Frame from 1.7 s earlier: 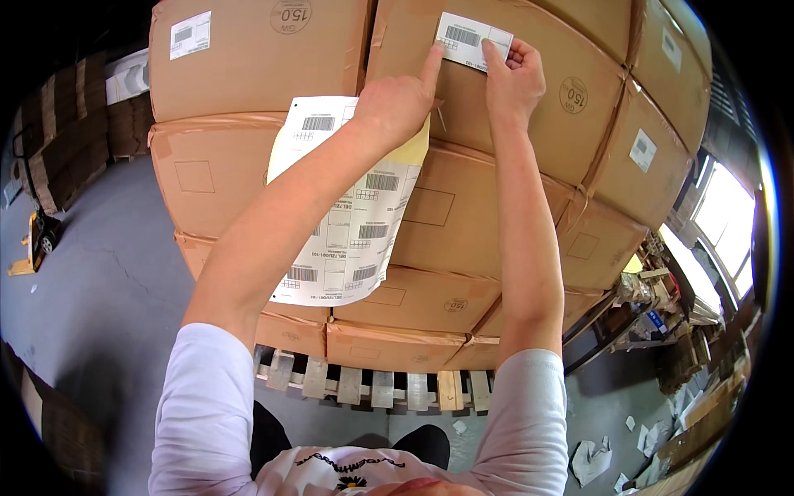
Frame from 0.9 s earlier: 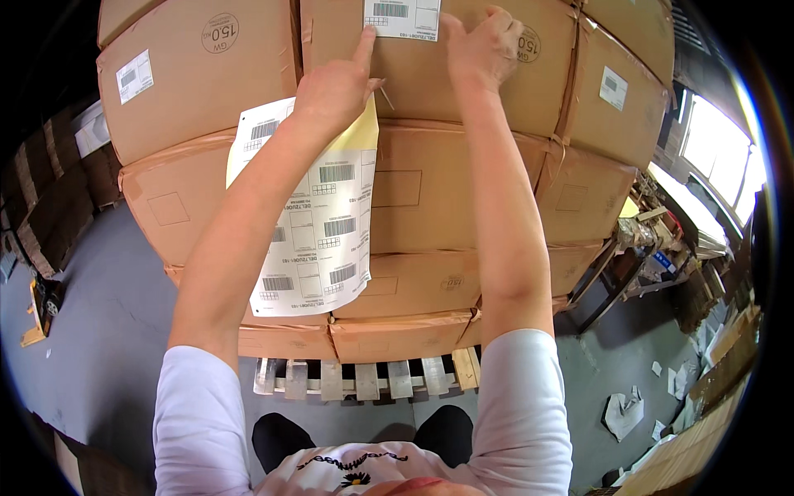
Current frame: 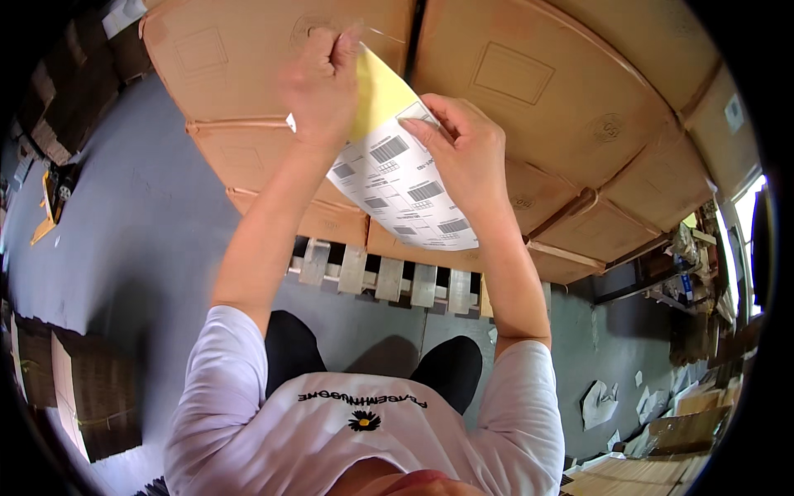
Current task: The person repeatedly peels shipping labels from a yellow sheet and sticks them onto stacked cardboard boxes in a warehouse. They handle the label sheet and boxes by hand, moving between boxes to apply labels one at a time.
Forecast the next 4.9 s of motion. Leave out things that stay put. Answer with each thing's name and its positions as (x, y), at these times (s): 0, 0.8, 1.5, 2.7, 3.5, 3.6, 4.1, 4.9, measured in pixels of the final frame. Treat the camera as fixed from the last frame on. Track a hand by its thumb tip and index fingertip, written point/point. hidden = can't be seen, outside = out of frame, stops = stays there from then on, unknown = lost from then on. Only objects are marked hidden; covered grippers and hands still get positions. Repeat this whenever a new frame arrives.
yellow label backing sheet: (391, 161) (351, 215) (326, 219) (191, 197) (212, 193) (213, 193) (210, 196) (231, 217)
white barcode label: (399, 141) (337, 194) (307, 194) (190, 62) (205, 51) (206, 50) (206, 48) (213, 49)
left hand: (353, 34)/(344, 48) (338, 114)/(334, 132) (315, 124)/(317, 142) (241, 114)/(209, 71) (253, 106)/(224, 61) (254, 105)/(226, 59) (245, 101)/(220, 59) (193, 142)/(195, 153)
right hand: (411, 127)/(422, 107) (364, 174)/(374, 154) (350, 165)/(351, 161) (246, 33)/(250, 26) (252, 27)/(256, 20) (251, 26)/(255, 19) (254, 46)/(266, 15) (228, 110)/(243, 114)

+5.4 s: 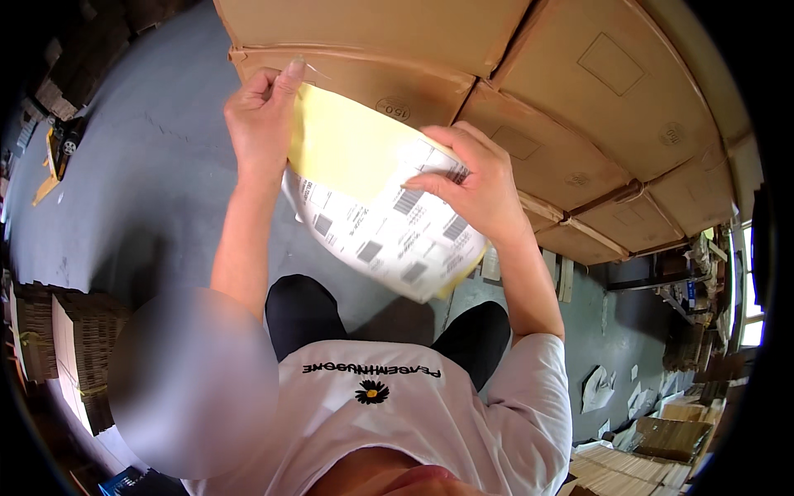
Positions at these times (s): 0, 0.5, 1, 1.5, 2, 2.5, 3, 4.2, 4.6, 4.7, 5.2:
yellow label backing sheet: (378, 192) (404, 195) (406, 236) (447, 202) (488, 183) (469, 140) (474, 143) (506, 203) (546, 231) (551, 239) (594, 248)
white barcode label: (417, 186) (435, 187) (475, 210) (559, 234) (617, 71) (611, 70) (609, 68) (620, 80) stops
white barcode label: hidden hidden hidden hidden hidden hidden hidden (564, 202) (585, 236) (593, 243) (637, 250)
left hand: (296, 65)/(292, 93) (424, 145)/(431, 109) (435, 150)/(419, 168) (438, 131)/(420, 140) (537, 144)/(577, 106) (529, 103)/(568, 68) (530, 99)/(560, 59) (519, 120)/(512, 80) (581, 195)/(604, 172) (594, 205)/(608, 179) (605, 188)/(607, 169)
right hand: (415, 174)/(426, 140) (449, 170)/(459, 166) (470, 177)/(474, 162) (549, 234)/(552, 232) (633, 86)/(636, 83) (629, 83)/(630, 80) (626, 78)/(629, 77) (600, 125)/(584, 121) (587, 219)/(586, 206) (595, 226)/(597, 214) (633, 262)/(639, 258)

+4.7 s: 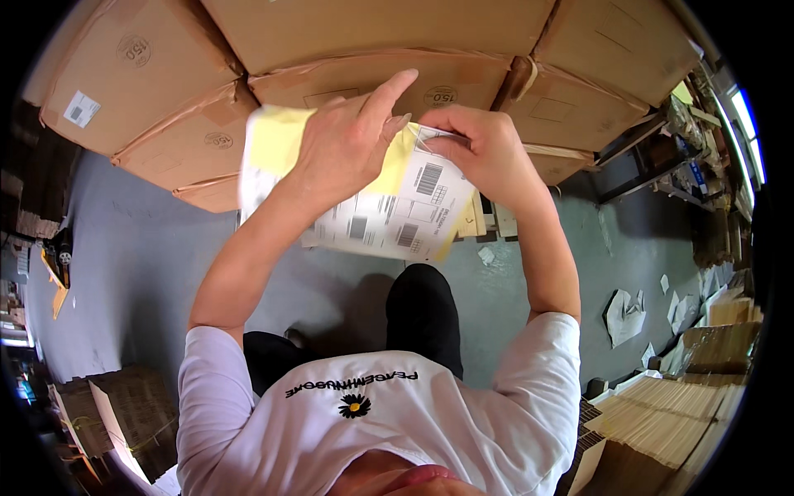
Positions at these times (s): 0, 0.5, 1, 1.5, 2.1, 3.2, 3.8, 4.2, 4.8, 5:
yellow label backing sheet: (354, 192) (444, 173) (417, 76) (419, 76) (423, 76) (412, 86) (310, 217) (308, 220) (311, 231) (312, 235)
white barcode label: (432, 169) (512, 148) (613, 34) (611, 27) (609, 25) (617, 31) (617, 31) (617, 31) hidden hidden
left hand: (403, 122)/(407, 79) (451, 90)/(450, 66) (454, 27)/(465, 15) (452, 30)/(466, 21) (452, 29)/(465, 20) (452, 35)/(463, 16) (262, 167)/(257, 143) (248, 248)/(241, 222) (266, 241)/(263, 220) (266, 238)/(264, 223)
right hand: (431, 145)/(427, 128) (523, 167)/(526, 157) (616, 32)/(631, 37) (611, 25)/(631, 32) (611, 25)/(632, 32) (589, 41)/(623, 57) (369, 175)/(365, 140) (361, 174)/(353, 161) (364, 216)/(358, 186) (368, 220)/(367, 197)

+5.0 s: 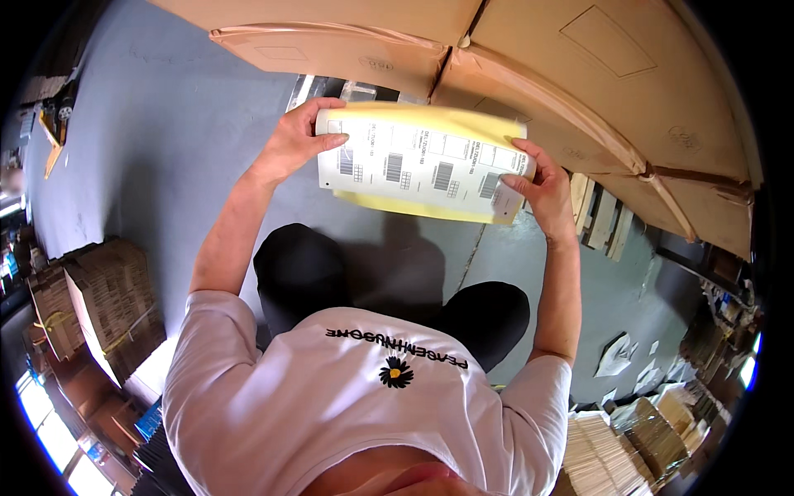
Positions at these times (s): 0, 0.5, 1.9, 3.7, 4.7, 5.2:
yellow label backing sheet: (419, 161) (372, 160) (245, 122) (281, 121) (403, 165) (414, 155)
white barcode label: hidden hidden hidden hidden (424, 155) (580, 60)
left hand: (345, 138)/(345, 112) (344, 130)/(341, 122) (243, 73)/(231, 39) (250, 78)/(250, 71) (369, 54)/(366, 55) (421, 88)/(424, 72)
right hand: (504, 178)/(512, 145) (429, 174)/(432, 139) outside outside (438, 119)/(443, 110) (597, 70)/(615, 67)

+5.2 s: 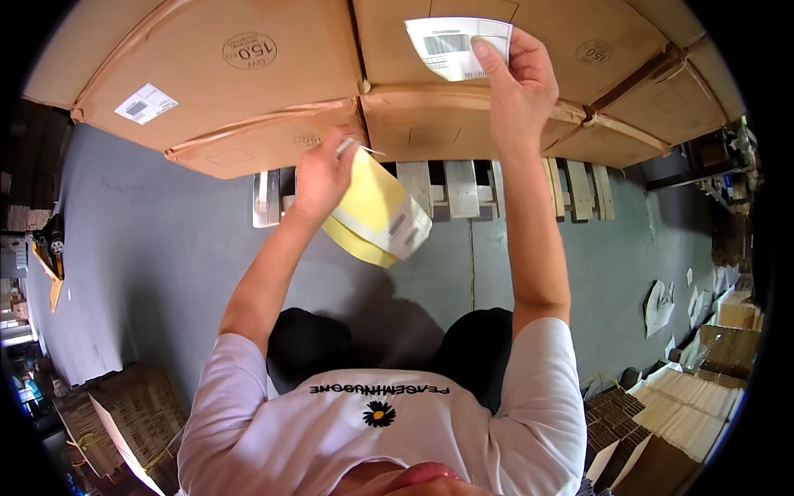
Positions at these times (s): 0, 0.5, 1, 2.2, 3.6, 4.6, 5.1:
yellow label backing sheet: (370, 208) (382, 170) (380, 163) (376, 154) (377, 158) (424, 182) (480, 179)
white barcode label: (458, 47) (475, 26) (473, 21) (479, 19) (469, 20) (454, 31) (469, 14)
white barcode label: hidden hidden hidden hidden hidden (456, 194) (518, 193)
left hand: (353, 146)/(349, 130) (413, 79)/(454, 40) (397, 84)/(437, 37) (400, 79)/(431, 42) (384, 81)/(433, 36) (353, 106)/(345, 100) (422, 87)/(412, 81)
right hand: (475, 47)/(490, 34) (483, 28)/(505, 24) (479, 24)/(503, 21) (501, 25)/(511, 21) (488, 22)/(502, 19) (449, 66)/(444, 66) (531, 182)/(536, 165)

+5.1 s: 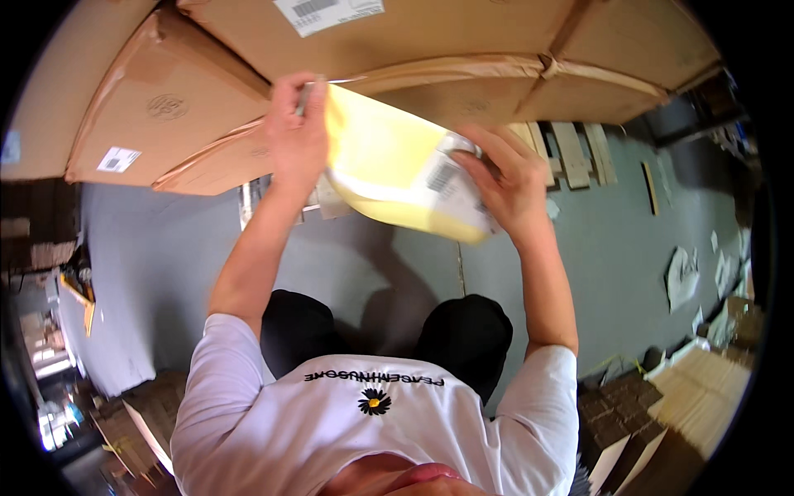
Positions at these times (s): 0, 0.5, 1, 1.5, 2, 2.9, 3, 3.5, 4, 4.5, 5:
yellow label backing sheet: (399, 164) (394, 148) (539, 127) (531, 103) (528, 102) (530, 107) (531, 113) (532, 139) (412, 188) (287, 238) (279, 267)
white barcode label: (447, 171) (646, 154) (648, 38) (650, 36) (647, 32) (635, 39) (633, 40) (639, 36) (645, 32) stops
left hand: (323, 85)/(317, 81) (315, 66)/(301, 52) (566, 65)/(615, 49) (568, 36)/(620, 34) (562, 29)/(612, 22) (571, 24)/(603, 15) (573, 25)/(600, 18) (499, 27)/(513, 2) (373, 121)/(383, 89) (310, 202)/(302, 205) (273, 219)/(272, 230)
right hand: (463, 156)/(463, 135) (621, 156)/(636, 148) (651, 36)/(660, 38) (644, 26)/(648, 29) (641, 23)/(647, 29) (674, 45)/(630, 11) (673, 67)/(641, 28) (626, 23)/(598, 13) (458, 185)/(458, 168) (342, 197)/(345, 191) (285, 219)/(273, 218)

